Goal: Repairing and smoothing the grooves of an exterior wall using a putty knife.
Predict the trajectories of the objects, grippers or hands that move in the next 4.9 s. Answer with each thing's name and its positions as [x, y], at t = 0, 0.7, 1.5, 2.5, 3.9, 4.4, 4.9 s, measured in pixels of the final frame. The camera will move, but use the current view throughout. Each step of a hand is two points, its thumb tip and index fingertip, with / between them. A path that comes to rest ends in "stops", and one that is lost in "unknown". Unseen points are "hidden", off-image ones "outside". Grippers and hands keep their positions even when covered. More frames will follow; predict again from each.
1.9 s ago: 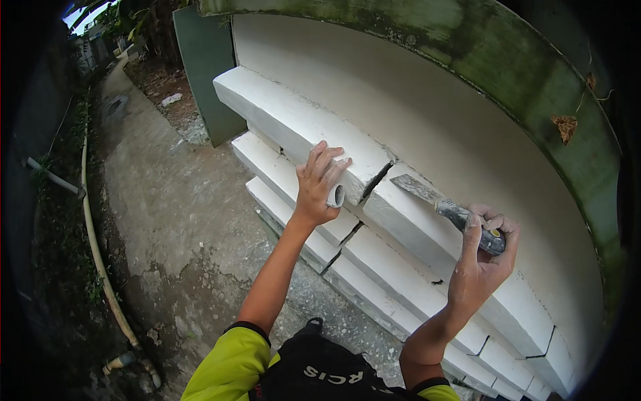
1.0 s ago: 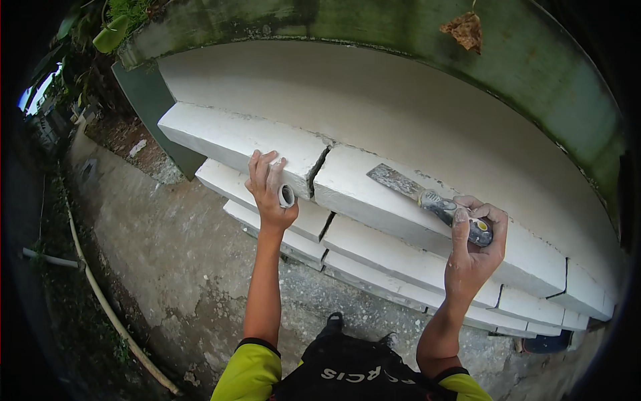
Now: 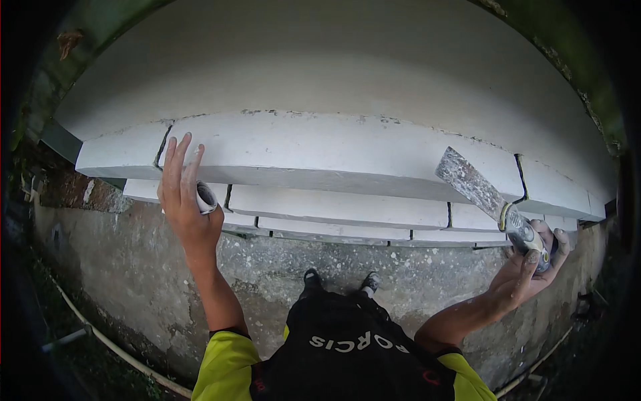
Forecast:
metal putty knife with dark handle: [504, 213] [431, 230] [423, 221] [369, 202] [362, 215] [364, 221] [339, 208]
rolled white sandpaper: [205, 197] [272, 183] [269, 182] [286, 169] [285, 199] [283, 255] [300, 277]
left hand: [203, 190]/[200, 147] [261, 182]/[283, 136] [266, 177]/[288, 135] [276, 174]/[282, 130] [273, 196]/[291, 164] [290, 257]/[282, 236] [304, 280]/[295, 258]
right hand: [532, 251]/[555, 229] [440, 239]/[433, 229] [436, 227]/[424, 220] [381, 209]/[370, 199] [370, 222]/[363, 210] [375, 229]/[365, 218] [349, 219]/[339, 208]

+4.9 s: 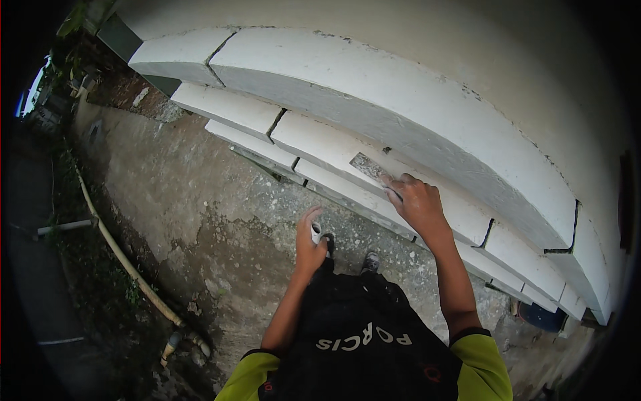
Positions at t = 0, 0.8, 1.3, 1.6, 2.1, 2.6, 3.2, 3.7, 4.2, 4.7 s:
metal putty knife with dark handle: [384, 178] [395, 182] [395, 169] [372, 159] [384, 171] [378, 164] [371, 162] [369, 161] [325, 133] [323, 135]
rolled white sandpaper: [316, 234] [327, 269] [333, 269] [334, 265] [302, 192] [317, 165] [324, 168] [325, 170] [300, 160] [302, 158]
left hand: [318, 239]/[318, 213] [341, 260]/[336, 252] [343, 259]/[340, 254] [344, 258]/[342, 252] [314, 185]/[306, 178] [328, 154]/[308, 158] [337, 157]/[314, 156] [336, 159]/[311, 156] [311, 148]/[310, 152] [313, 149]/[311, 152]
right hand: [388, 194]/[383, 179] [396, 189]/[393, 176] [398, 177]/[395, 160] [385, 176]/[380, 162] [395, 180]/[384, 167] [392, 175]/[385, 161] [381, 178]/[373, 160] [375, 178]/[365, 158] [336, 151]/[330, 135] [329, 147]/[324, 132]

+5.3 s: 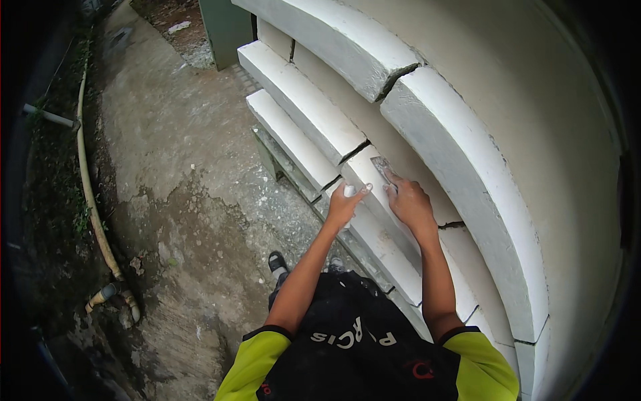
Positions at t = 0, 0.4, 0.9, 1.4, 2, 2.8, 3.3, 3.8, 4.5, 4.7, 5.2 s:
metal putty knife with dark handle: [389, 178] [389, 185] [401, 210] [387, 182] [394, 212] [375, 202] [364, 178] [351, 191] [330, 187] [335, 177] [334, 177]
rolled white sandpaper: [350, 191] [347, 190] [346, 194] [344, 192] [341, 195] [309, 232] [297, 245] [271, 249] [256, 230] [259, 228] [266, 223]
left hand: [367, 189]/[359, 190] [365, 188]/[354, 185] [361, 188]/[351, 185] [361, 188]/[351, 185] [358, 189]/[347, 185] [322, 230]/[317, 235] [306, 242]/[304, 242] [279, 242]/[280, 240] [265, 225]/[266, 224] [268, 225]/[269, 224] [274, 220]/[275, 220]
right hand: [388, 193]/[389, 177] [390, 201]/[391, 184] [398, 219]/[397, 200] [386, 201]/[386, 183] [388, 221]/[390, 198] [364, 209]/[368, 186] [359, 196]/[360, 172] [350, 192]/[350, 177] [334, 181]/[340, 175] [327, 179]/[334, 173] [330, 178]/[333, 175]

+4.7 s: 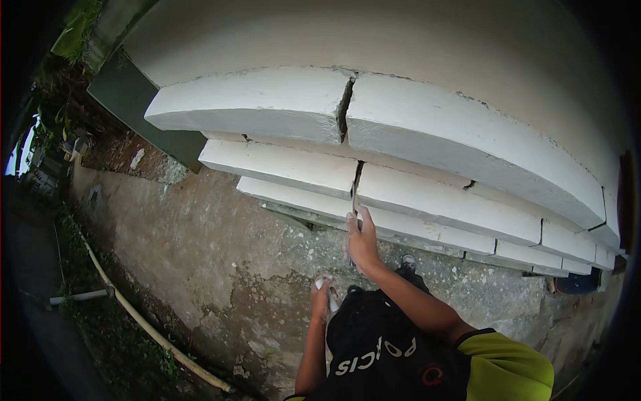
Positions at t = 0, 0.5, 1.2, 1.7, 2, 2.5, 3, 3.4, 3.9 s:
metal putty knife with dark handle: [355, 210] [353, 211] [360, 210] [397, 221] [426, 220] [445, 214] [417, 200] [404, 197] [406, 201]
rolled white sandpaper: [322, 287] [326, 279] [322, 282] [323, 273] [351, 241] [372, 211] [371, 212] [368, 211] [374, 247]
left hand: [328, 280]/[328, 277] [331, 272]/[331, 271] [323, 269]/[322, 265] [327, 259]/[318, 252] [360, 235]/[346, 225] [382, 199]/[360, 202] [382, 199]/[356, 201] [377, 197]/[354, 201] [389, 241]/[361, 230]
right hand: [349, 217]/[351, 206] [351, 214]/[351, 209] [351, 215]/[354, 207] [402, 242]/[401, 223] [429, 238]/[428, 223] [450, 224]/[447, 215] [420, 208]/[415, 196] [409, 204]/[405, 193] [408, 209]/[405, 199]

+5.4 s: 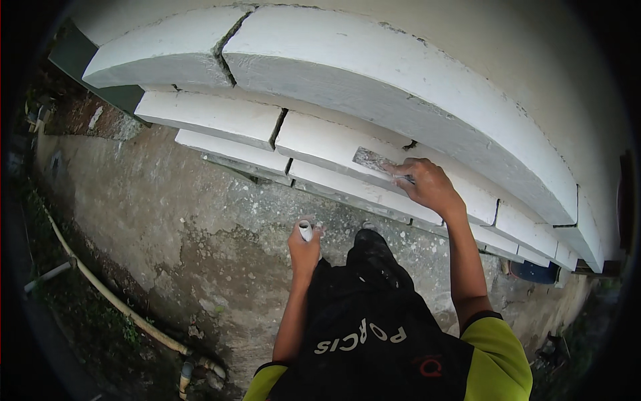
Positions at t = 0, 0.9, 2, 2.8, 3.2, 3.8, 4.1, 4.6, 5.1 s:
metal putty knife with dark handle: [389, 168] [404, 158] [407, 176] [392, 177] [399, 166] [420, 182] [420, 192] [436, 193] [441, 191]
rolled white sandpaper: [306, 232] [322, 168] [323, 169] [316, 172] [314, 173] [309, 173] [308, 174] [316, 174] [318, 174]
left hand: [316, 229]/[310, 220] [333, 149]/[311, 157] [337, 154]/[312, 159] [331, 157]/[310, 158] [325, 157]/[307, 159] [319, 157]/[312, 159] [318, 157]/[310, 158] stops
right hand: [397, 188]/[387, 171] [415, 172]/[406, 159] [416, 188]/[405, 173] [409, 193]/[396, 177] [409, 186]/[398, 169] [427, 200]/[418, 182] [429, 211]/[418, 195] [447, 211]/[435, 195] [452, 205]/[441, 190]

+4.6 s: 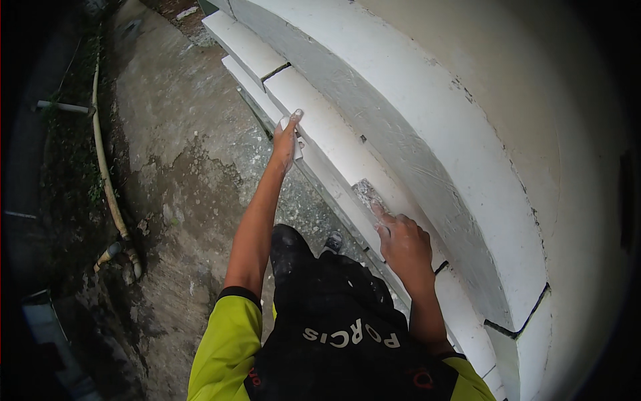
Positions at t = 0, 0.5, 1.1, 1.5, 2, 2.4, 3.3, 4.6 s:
metal putty knife with dark handle: [378, 207] [387, 211] [394, 194] [416, 246] [426, 250] [427, 260] [426, 270] [429, 274]
rolled white sandpaper: [291, 135] [292, 136] [328, 234] [333, 236] [331, 187] [327, 191] [333, 202] [339, 201]
left hand: [297, 114]/[295, 118] [299, 115]/[296, 118] [345, 233]/[338, 213] [350, 231]/[336, 206] [352, 182]/[323, 165] [347, 182]/[319, 165] [345, 177]/[320, 163] [345, 177]/[324, 165]
right hand: [379, 231]/[376, 209] [390, 231]/[388, 211] [394, 212]/[394, 194] [415, 257]/[414, 237] [420, 261]/[420, 242] [423, 274]/[422, 254] [422, 289]/[421, 268] [428, 291]/[429, 270]

